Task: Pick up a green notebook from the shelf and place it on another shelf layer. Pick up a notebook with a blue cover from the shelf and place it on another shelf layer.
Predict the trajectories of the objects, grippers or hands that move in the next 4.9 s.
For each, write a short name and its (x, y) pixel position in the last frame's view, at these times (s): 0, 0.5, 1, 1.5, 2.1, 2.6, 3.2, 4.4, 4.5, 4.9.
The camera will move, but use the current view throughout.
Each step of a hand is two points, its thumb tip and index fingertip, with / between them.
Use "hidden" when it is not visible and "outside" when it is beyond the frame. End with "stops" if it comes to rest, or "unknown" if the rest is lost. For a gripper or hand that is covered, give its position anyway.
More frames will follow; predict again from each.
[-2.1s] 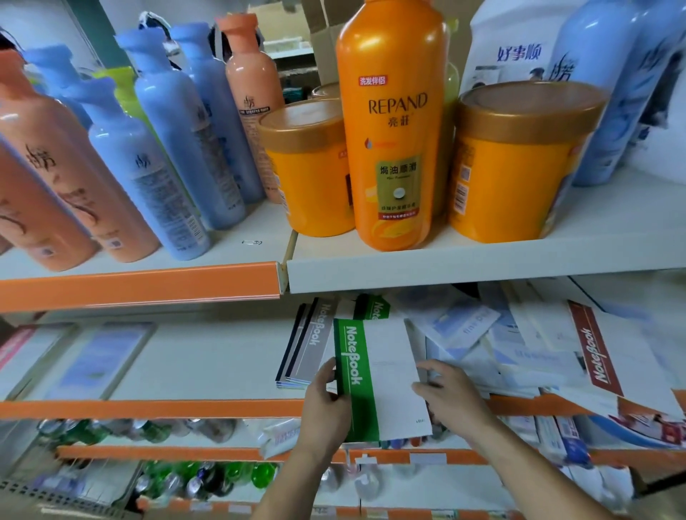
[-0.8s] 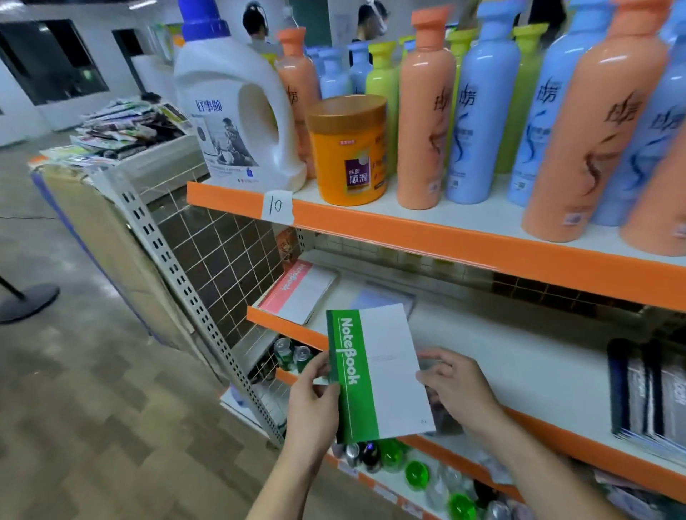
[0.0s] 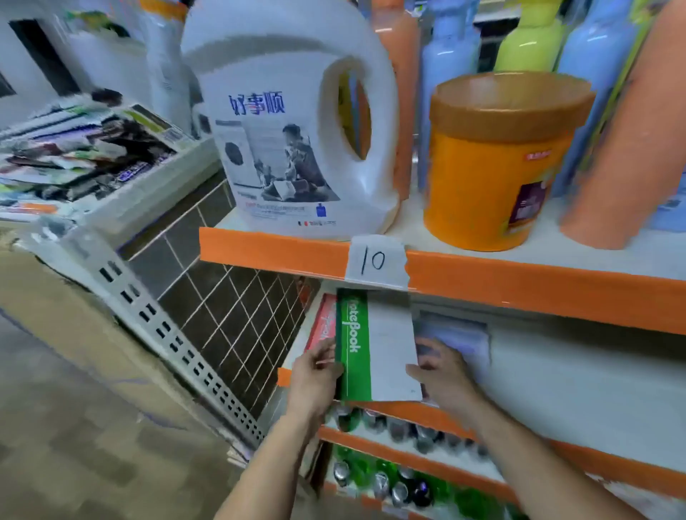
green and white notebook: (377, 345) (359, 344) (356, 345) (355, 344) (355, 346) (351, 344) stops
left hand: (337, 371)/(339, 344) (316, 350)/(321, 330) (311, 347)/(318, 328) (308, 346)/(316, 327) (308, 347)/(316, 327) (332, 331)/(332, 302) (512, 360)/(515, 316) outside outside outside
right hand: (408, 369)/(409, 345) (378, 369)/(370, 350) (373, 368)/(362, 352) (370, 370)/(363, 351) (369, 368)/(362, 353) (382, 338)/(401, 316) (545, 376)/(561, 334) outside outside outside

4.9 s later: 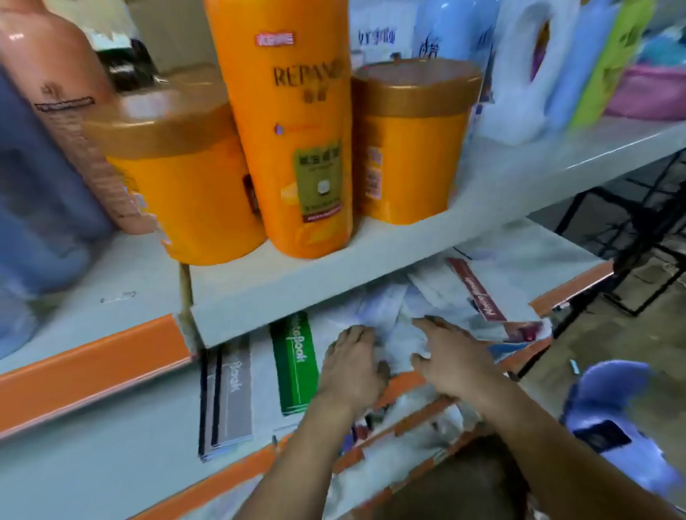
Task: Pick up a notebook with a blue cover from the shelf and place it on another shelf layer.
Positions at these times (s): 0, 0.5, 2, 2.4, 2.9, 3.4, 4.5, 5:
pale blue Moment notebook: (370, 308) (370, 308) (371, 328) (364, 339) (363, 359) (263, 429) outside outside
left hand: (384, 362)/(372, 330) (389, 360)/(370, 336) (358, 352)/(331, 333) (355, 362)/(334, 337) (346, 398)/(338, 350) (221, 489)/(211, 428) outside outside
right hand: (410, 350)/(412, 313) (426, 337)/(417, 304) (378, 376)/(379, 378) (397, 337)/(398, 317) (393, 346)/(388, 336) (302, 398)/(296, 371) outside outside

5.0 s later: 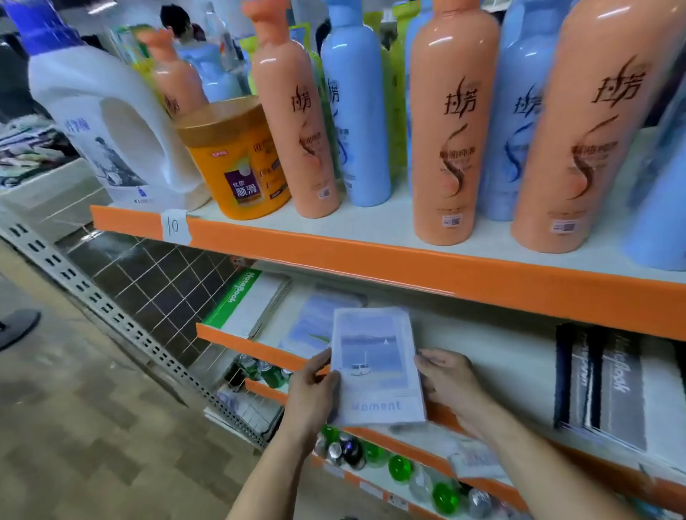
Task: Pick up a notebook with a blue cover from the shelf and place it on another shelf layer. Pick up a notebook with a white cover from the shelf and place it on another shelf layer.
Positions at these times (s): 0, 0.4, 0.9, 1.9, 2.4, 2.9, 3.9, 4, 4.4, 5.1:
pale blue Moment notebook: (376, 366) (333, 334) (327, 325) (327, 327) (329, 327) (327, 324) stops
left hand: (331, 372)/(341, 350) (279, 335)/(298, 319) (281, 325)/(303, 305) (289, 325)/(304, 317) (295, 325)/(305, 318) (295, 327)/(293, 317) (382, 423)/(374, 352) (394, 439)/(385, 368) (429, 447)/(427, 379) (608, 501)/(615, 430)
right hand: (413, 356)/(408, 350) (349, 350)/(341, 328) (335, 334)/(334, 323) (341, 343)/(344, 348) (340, 344)/(339, 355) (340, 345)/(344, 357) (428, 421)/(448, 358) (441, 440)/(461, 372) (482, 466)/(507, 396) outside

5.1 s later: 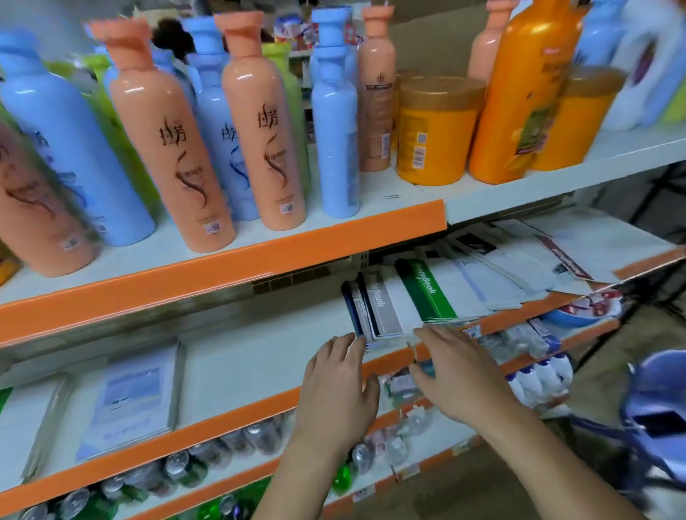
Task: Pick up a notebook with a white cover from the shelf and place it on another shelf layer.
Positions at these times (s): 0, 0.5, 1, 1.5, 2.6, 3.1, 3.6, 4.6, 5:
white Time Memory notebooks: (488, 281) (488, 281) (488, 281) (488, 281) (490, 266) (476, 298) (436, 304) (448, 306) (454, 320)
left hand: (373, 367)/(363, 325) (511, 303)/(489, 271) (513, 300)/(492, 276) (500, 311)/(477, 292) (505, 266)/(519, 272) (484, 297)/(479, 296) (446, 322)/(438, 320) (461, 319)/(449, 314) (486, 332)/(456, 326)
right hand: (409, 357)/(413, 319) (539, 296)/(532, 274) (535, 296)/(524, 280) (496, 299)/(483, 282) (529, 286)/(519, 283) (528, 297)/(509, 283) (507, 305)/(485, 286) (491, 305)/(477, 292) (482, 297)/(504, 306)

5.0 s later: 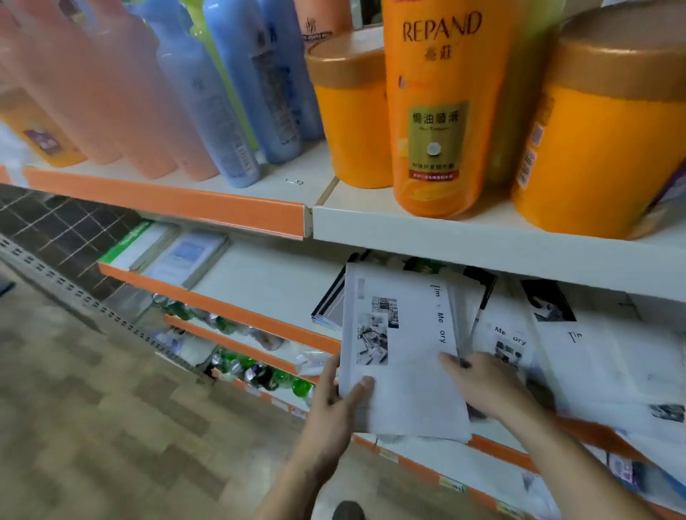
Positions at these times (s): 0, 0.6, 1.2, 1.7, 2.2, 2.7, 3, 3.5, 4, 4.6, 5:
white Time Memory notebooks: (403, 352) (225, 361) (177, 335) (180, 290) (251, 276) (257, 276) (269, 279) stops
left hand: (371, 380)/(357, 352) (154, 392)/(149, 362) (107, 355)/(113, 338) (124, 296)/(127, 280) (201, 263)/(209, 254) (213, 272)/(220, 261) (231, 281)/(242, 274) (215, 283)/(220, 281) (221, 286)/(228, 273) (220, 287)/(231, 280) (218, 288)/(221, 286)
right hand: (441, 351)/(462, 379) (243, 341)/(247, 347) (198, 326)/(189, 315) (191, 288)/(191, 267) (255, 288)/(265, 273) (266, 287)/(268, 270) (274, 290)/(272, 284) (270, 296)/(279, 288) (270, 294)/(282, 287) (271, 297)/(282, 290) (273, 298)/(283, 292)

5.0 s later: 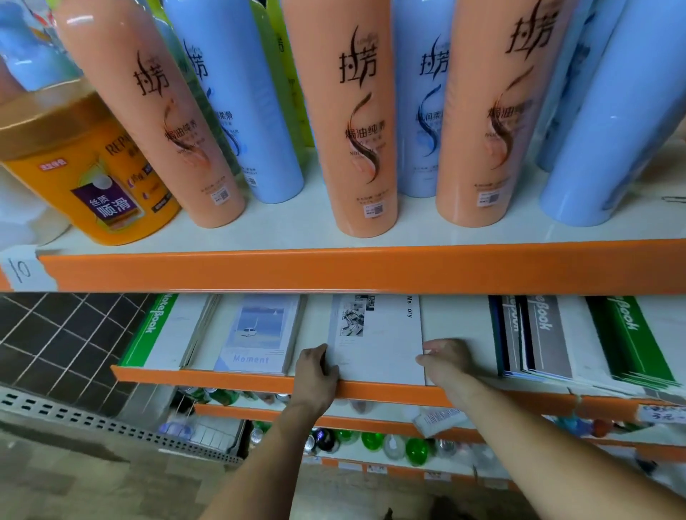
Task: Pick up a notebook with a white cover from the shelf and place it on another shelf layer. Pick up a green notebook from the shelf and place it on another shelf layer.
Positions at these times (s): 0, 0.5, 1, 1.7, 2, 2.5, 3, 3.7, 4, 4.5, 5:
white Time Memory notebooks: (375, 336) (377, 333) (393, 334) stops
green and white notebook: (652, 338) (652, 338) (652, 338) (652, 338) (652, 338) (661, 337) (671, 343) (678, 346) (663, 342) (511, 371) (388, 398)
left hand: (334, 368)/(335, 363) (340, 366)/(323, 338) (501, 411)/(483, 355) outside outside outside/(653, 337) outside/(680, 343) outside/(680, 332) outside (535, 439)/(547, 427) (364, 468)/(371, 449)
right hand: (424, 363)/(425, 350) (422, 356)/(426, 328) (575, 422)/(591, 359) outside outside outside outside outside outside (577, 396)/(547, 365) (434, 411)/(423, 418)

